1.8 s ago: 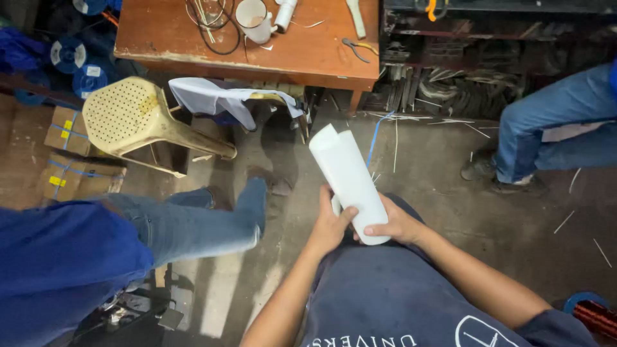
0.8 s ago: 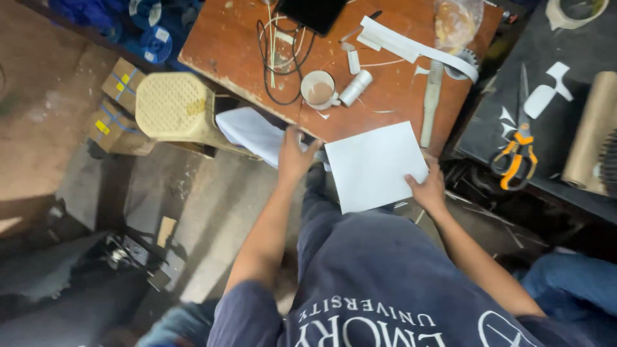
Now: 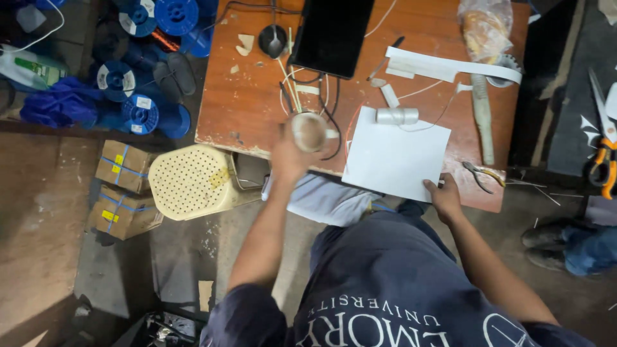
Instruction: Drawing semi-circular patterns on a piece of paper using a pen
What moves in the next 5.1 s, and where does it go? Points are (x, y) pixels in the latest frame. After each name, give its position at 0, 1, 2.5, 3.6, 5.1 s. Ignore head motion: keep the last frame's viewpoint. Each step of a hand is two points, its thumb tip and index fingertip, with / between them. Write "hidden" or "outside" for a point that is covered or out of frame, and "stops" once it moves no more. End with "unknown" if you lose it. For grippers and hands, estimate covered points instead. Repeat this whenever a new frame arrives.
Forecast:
white paper sheet: (397, 154) (391, 151) (383, 154) (381, 138) (383, 150)
white mug: (310, 132) (229, 111) stops
ballpoint pen: (387, 57) (387, 57) (387, 57) (392, 44) hidden
plastic chair draped with cloth: (326, 200) (326, 200) (326, 200) (326, 200) (313, 226)
left hand: (326, 153)/(292, 114) (276, 149)/(274, 150) (329, 131)/(330, 107) (338, 165)/(316, 167) (294, 257)/(290, 248)
right hand: (426, 178)/(433, 177) (422, 177)/(431, 170) (426, 183)/(431, 178) (381, 61)/(373, 56) (377, 269)/(375, 252)

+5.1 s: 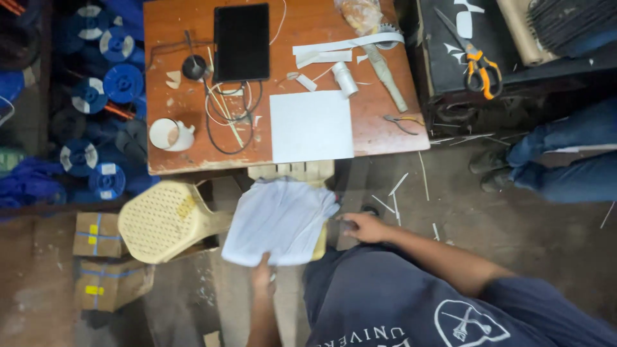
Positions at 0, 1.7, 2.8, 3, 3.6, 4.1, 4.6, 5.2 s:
white paper sheet: (311, 126) (309, 115) (324, 97) (323, 103) (307, 123) (310, 120) (307, 128) (314, 112)
ballpoint pen: hidden (344, 120) (349, 119) (351, 119) (328, 150) (323, 147) (335, 94) (319, 143)
plastic chair draped with cloth: (280, 220) hidden hidden hidden (293, 169) stops
small folded paper strip: (307, 82) (307, 82) (307, 82) (307, 82) (307, 82) (307, 82) (337, 78) (334, 76)
left hand: (268, 252)/(264, 248) (316, 156)/(317, 157) (367, 105)/(372, 103) (366, 107)/(369, 107) (286, 187)/(289, 182) (291, 142)/(288, 126) (289, 155)/(283, 138) (300, 143)/(295, 130)
right hand: (343, 235)/(338, 220) (344, 119)/(345, 103) (344, 112)/(346, 100) (348, 113)/(349, 101) (325, 156)/(331, 142) (322, 152)/(326, 142) (331, 96)/(337, 83) (318, 149)/(318, 128)

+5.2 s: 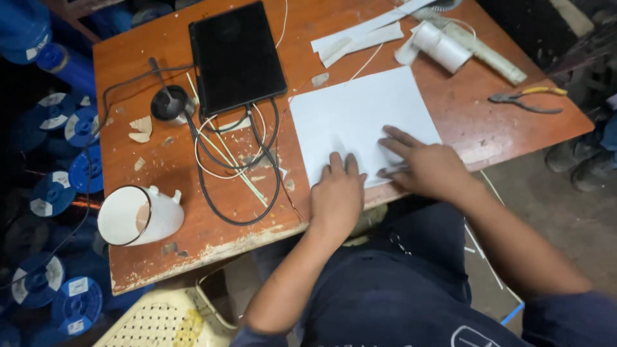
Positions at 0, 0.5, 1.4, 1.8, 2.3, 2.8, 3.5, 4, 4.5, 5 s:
ballpoint pen: (393, 171) (387, 162) (376, 148) (376, 157) (386, 167) (413, 213) (370, 179) (371, 181) (372, 181) (369, 177)
small rounded paper template: hidden (336, 172) (354, 149) (350, 150) (342, 181) stops
white paper cutout: hidden (322, 156) (334, 66) (331, 77) (331, 77) (331, 77) (331, 77) hidden hidden hidden
black pen cap: hidden hidden hidden hidden hidden (379, 234) (336, 201) (311, 181) stops
left hand: (364, 177)/(348, 157) (334, 153)/(325, 115) (330, 77)/(346, 49) (317, 155)/(320, 136) (342, 214)/(335, 190) (383, 241)/(369, 241) (345, 226)/(349, 215) (322, 191)/(333, 179) (326, 190)/(334, 180) (328, 191)/(334, 180)
right hand: (396, 181)/(384, 147) (353, 165)/(352, 146) (379, 151)/(367, 135) (380, 157)/(362, 144) (385, 179)/(368, 151) (378, 223)/(389, 233) (356, 181)/(344, 175) stops

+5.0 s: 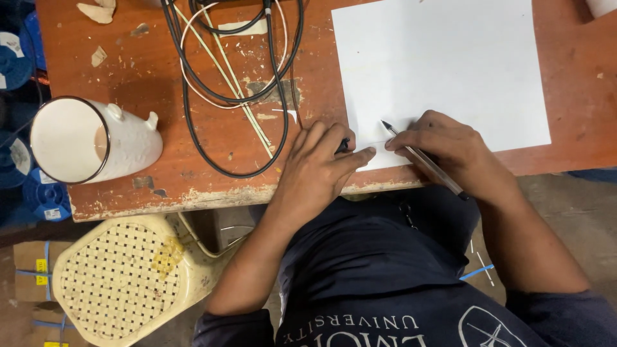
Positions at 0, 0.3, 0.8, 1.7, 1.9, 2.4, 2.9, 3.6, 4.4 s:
ballpoint pen: (424, 159) (424, 160) (424, 160) (422, 164) (428, 139) (371, 127) (367, 133) (381, 118) (450, 133)
small rounded paper template: (381, 154) (380, 155) (380, 156) (376, 159) (376, 159) (364, 164) (365, 162) (367, 160) (382, 158)
left hand: (360, 162)/(374, 151) (358, 162)/(373, 151) (359, 163)/(373, 154) (398, 210)/(409, 177) (402, 207)/(406, 168) (405, 196)/(401, 179) (405, 195)/(405, 177) (404, 194)/(401, 173) (399, 194)/(402, 164)
right hand: (405, 159)/(390, 143) (402, 159)/(389, 143) (402, 160)/(389, 144) (398, 156)/(389, 151) (413, 141)/(408, 140) (349, 146)/(348, 156) (348, 151)/(340, 158) (356, 134)/(352, 142) (419, 146)/(415, 154)

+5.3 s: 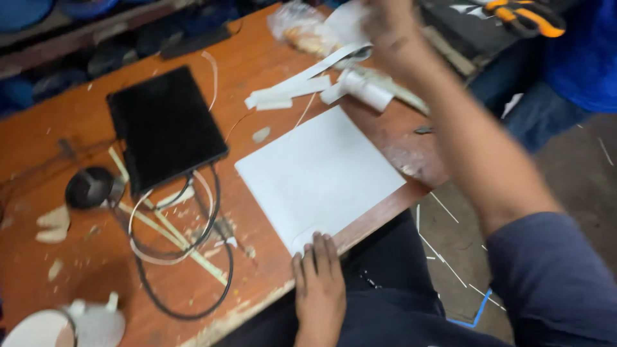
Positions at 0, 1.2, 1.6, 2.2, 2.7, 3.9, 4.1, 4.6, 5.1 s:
ballpoint pen: hidden hidden hidden hidden (339, 197) (361, 216) (363, 220) (352, 217) (353, 215)
small rounded paper template: (310, 238) (312, 238) (318, 233) (309, 235) (302, 243) (324, 225) (323, 223) stops
white paper cutout: (347, 23) outside hidden hidden hidden hidden hidden hidden hidden
left hand: (331, 268)/(326, 238) (326, 254)/(328, 238) (326, 253)/(330, 232) (330, 270)/(327, 238) (328, 268)/(320, 241) (348, 257)/(342, 228) (347, 259)/(341, 230) (337, 261)/(332, 232) (335, 260)/(331, 232)
right hand: (373, 23)/(366, 7) outside unknown

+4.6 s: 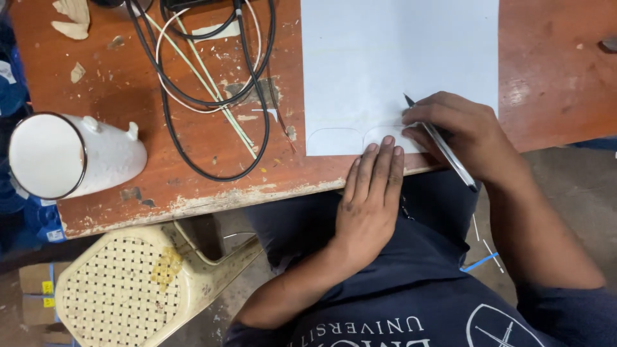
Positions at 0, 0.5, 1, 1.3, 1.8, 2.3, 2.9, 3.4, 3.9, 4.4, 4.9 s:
ballpoint pen: (441, 143) (445, 141) (446, 141) (446, 142) (457, 122) (399, 116) (405, 108) (475, 105) (537, 112) (528, 149) (533, 149)
small rounded paper template: (389, 136) (390, 136) (392, 135) (391, 135) (388, 137) (381, 139) (372, 141) (387, 138) (393, 137) (453, 138) (456, 142)
left hand: (392, 188)/(402, 151) (391, 186)/(401, 151) (392, 186)/(402, 151) (392, 187)/(402, 150) (393, 187)/(399, 148) (394, 188)/(398, 159) (394, 186)/(398, 156) (396, 183)/(400, 148) (399, 186)/(403, 149) (451, 196)/(466, 159) (426, 136)/(452, 132)
right hand: (408, 131)/(405, 119) (408, 129)/(409, 120) (406, 129)/(409, 122) (406, 131)/(408, 121) (411, 120)/(417, 118) (347, 136)/(369, 150) (348, 122)/(375, 137) (410, 106)/(427, 128) (455, 110)/(458, 124) (469, 138)/(460, 123) (471, 136)/(460, 127)

